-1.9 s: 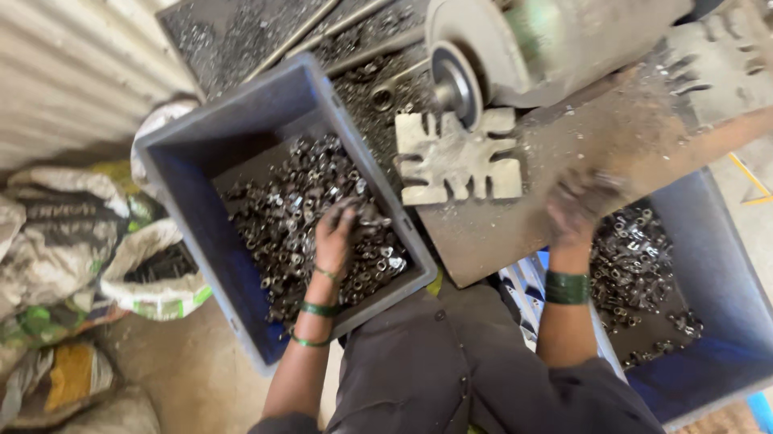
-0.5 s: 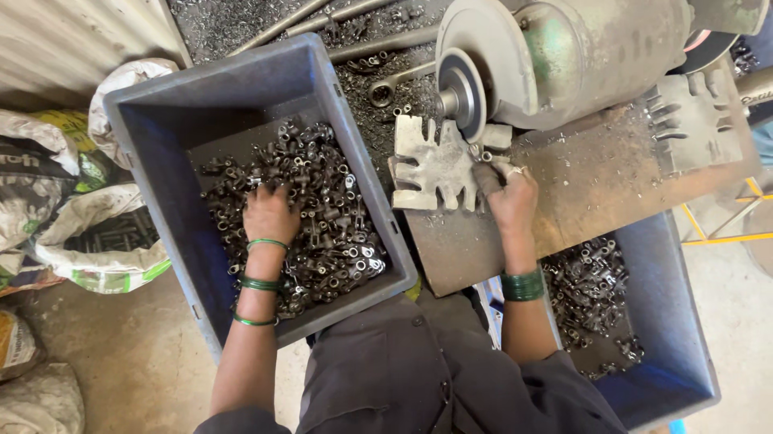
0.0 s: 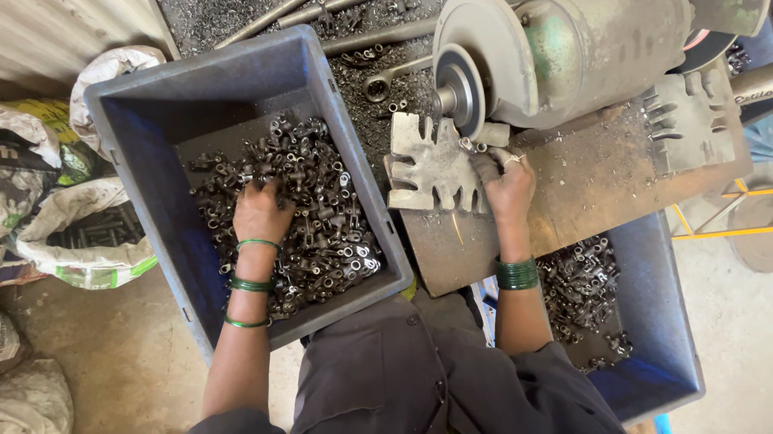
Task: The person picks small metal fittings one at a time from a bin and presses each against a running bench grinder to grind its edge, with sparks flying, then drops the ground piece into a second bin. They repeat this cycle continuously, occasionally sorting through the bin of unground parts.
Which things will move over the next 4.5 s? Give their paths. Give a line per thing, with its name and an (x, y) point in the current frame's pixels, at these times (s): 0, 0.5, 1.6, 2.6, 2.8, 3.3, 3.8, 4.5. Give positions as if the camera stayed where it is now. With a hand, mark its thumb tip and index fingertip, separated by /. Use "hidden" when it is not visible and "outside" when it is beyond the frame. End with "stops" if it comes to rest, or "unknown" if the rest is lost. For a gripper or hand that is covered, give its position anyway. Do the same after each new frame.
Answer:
small metal fitting: hidden hidden (355, 227) (465, 171) (470, 158) (474, 152) (478, 146) (471, 144)
left hand: (287, 203)/(276, 181) (286, 201)/(276, 185) (344, 226)/(355, 218) (359, 218)/(364, 196) (346, 204)/(352, 192) (344, 201)/(348, 192) (364, 254)/(367, 234) (374, 304)/(379, 288)
right hand: (478, 157)/(487, 149) (475, 153)/(485, 147) (519, 259)/(517, 243) (465, 187)/(477, 175) (467, 173)/(479, 163) (473, 168)/(485, 157) (481, 156)/(488, 146) (477, 154)/(486, 148)

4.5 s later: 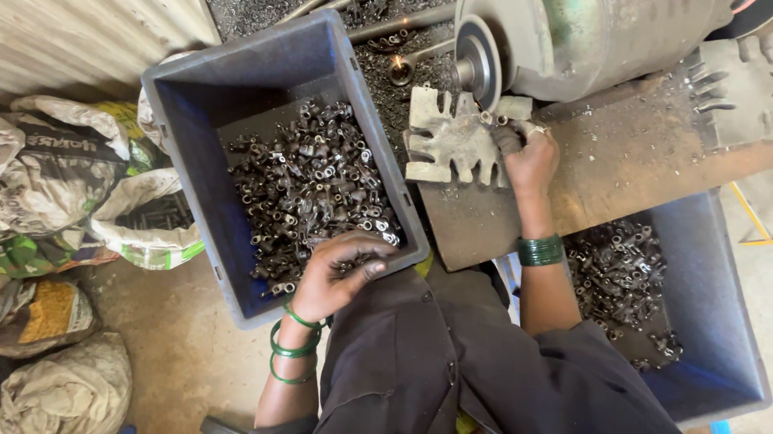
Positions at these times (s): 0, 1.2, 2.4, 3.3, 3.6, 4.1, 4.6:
small metal fitting: hidden hidden (324, 221) hidden hidden (332, 206) (360, 201)
left hand: (385, 266)/(390, 250) (305, 195)/(287, 172) (305, 201)/(324, 202) (332, 197)/(338, 187) (337, 201)/(343, 189) (346, 211)/(352, 194) (334, 204)/(340, 203)
right hand: (501, 130)/(511, 123) (396, 229)/(399, 217) (333, 255)/(333, 211) (368, 187)/(372, 168) (360, 196)/(374, 187) (360, 203)/(373, 179) (370, 216)/(372, 199)

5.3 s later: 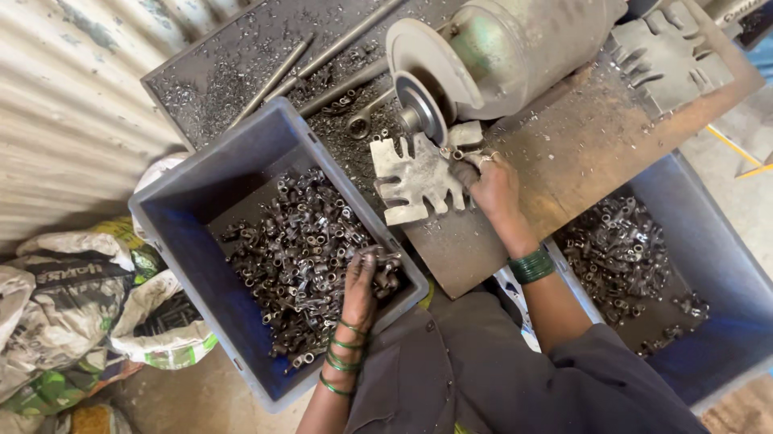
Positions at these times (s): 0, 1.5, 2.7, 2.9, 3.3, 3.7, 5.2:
small metal fitting: (388, 258) hidden (336, 251) (350, 253) (447, 185) (456, 151) (448, 152)
left hand: (370, 257)/(380, 250) (367, 262)/(364, 245) (329, 256)/(334, 242) (341, 267)/(343, 250) (371, 255)/(382, 253) (381, 256)/(383, 244) (387, 260)/(378, 243)
right hand: (452, 167)/(462, 155) (451, 171)/(460, 159) (391, 263)/(383, 234) (364, 270)/(363, 248) (439, 200)/(442, 180) (458, 165)/(467, 154) (450, 167)/(463, 159)

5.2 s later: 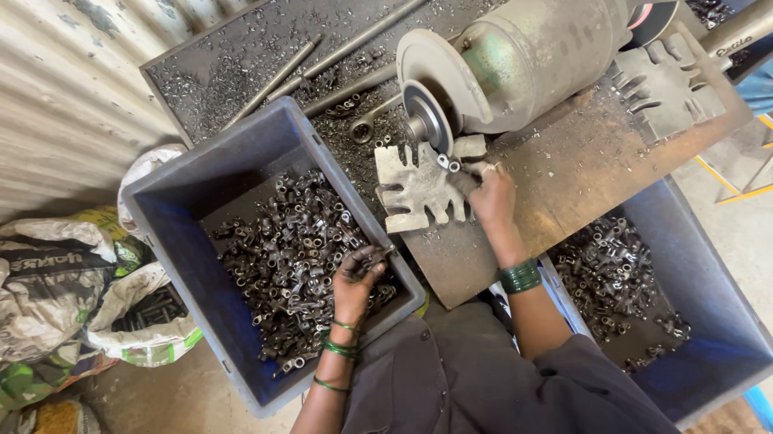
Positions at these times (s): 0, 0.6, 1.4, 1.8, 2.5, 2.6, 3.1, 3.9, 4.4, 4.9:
small metal fitting: (379, 254) (384, 258) (465, 170) (457, 164) (453, 162) (452, 162) (459, 174) (452, 159) hidden hidden
handful of metal fittings: hidden hidden hidden (281, 186) (276, 189) (279, 190) (268, 186) (320, 253) (360, 266) hidden
left hand: (382, 266)/(374, 249) (387, 265)/(377, 249) (311, 181)/(270, 167) (298, 185)/(276, 171) (293, 188)/(276, 181) (293, 191)/(275, 178) (280, 178)/(265, 174) (297, 224)/(311, 228) (337, 240)/(353, 249) (379, 247)/(384, 248)
right hand: (450, 178)/(464, 171) (524, 186)/(512, 180) (467, 182)/(472, 167) (455, 179)/(466, 167) (459, 171)/(467, 159) (454, 171)/(467, 162) (459, 189)/(472, 186) (459, 170)/(469, 167) (570, 222)/(559, 213) (389, 268)/(385, 241)

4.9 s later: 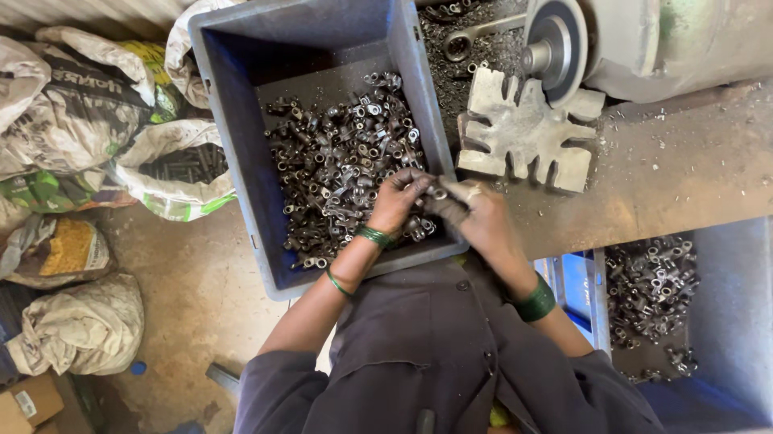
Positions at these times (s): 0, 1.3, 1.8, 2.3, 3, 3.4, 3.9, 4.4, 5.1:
small metal fitting: (436, 192) (551, 137) (567, 138) (576, 144) (587, 151) (559, 149) (545, 148) (551, 120) (548, 113)
handful of metal fittings: hidden hidden hidden hidden hidden hidden (294, 113) (263, 102) (380, 177)
left hand: (425, 181)/(428, 183) outside outside outside outside (336, 105)/(310, 79) (317, 118)/(299, 95) (282, 88)/(269, 83) (369, 153)/(370, 144)
right hand: (436, 204)/(442, 174) (548, 156)/(562, 152) (562, 155)/(571, 149) (568, 161)/(573, 151) (579, 168)/(587, 159) (560, 164)/(571, 157) (541, 161)/(554, 155) (546, 137)/(562, 129) (546, 123)/(561, 116)

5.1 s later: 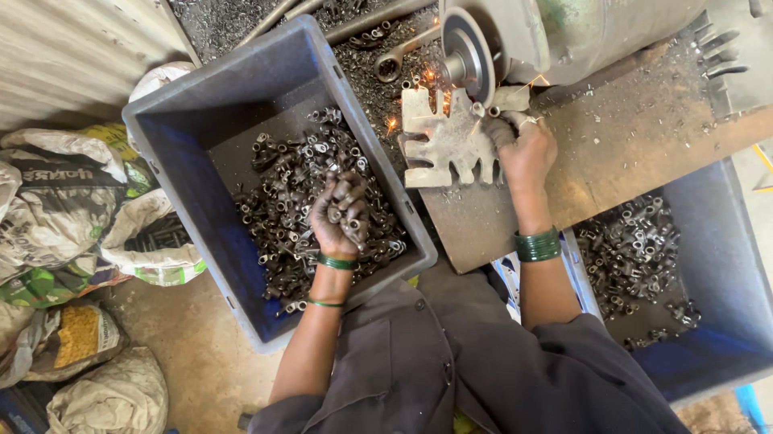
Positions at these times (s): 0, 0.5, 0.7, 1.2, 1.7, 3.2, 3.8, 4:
handful of metal fittings: (345, 207) (346, 213) (349, 215) (356, 218) (367, 216) hidden hidden hidden
small metal fitting: hidden hidden hidden hidden hidden (406, 198) (414, 191) (489, 138)
left hand: (329, 187)/(328, 179) (327, 191)/(329, 181) (330, 189)/(336, 181) (339, 193)/(340, 186) (355, 196)/(353, 190) (401, 193)/(394, 196) (400, 196)/(394, 184) (353, 264)/(333, 237)
right hand: (487, 121)/(501, 111) (493, 138)/(506, 139) (488, 131)/(503, 126) (491, 129)/(506, 124) (638, 182)/(636, 177) (414, 206)/(414, 191) (417, 199)/(422, 184) (486, 153)/(494, 142)

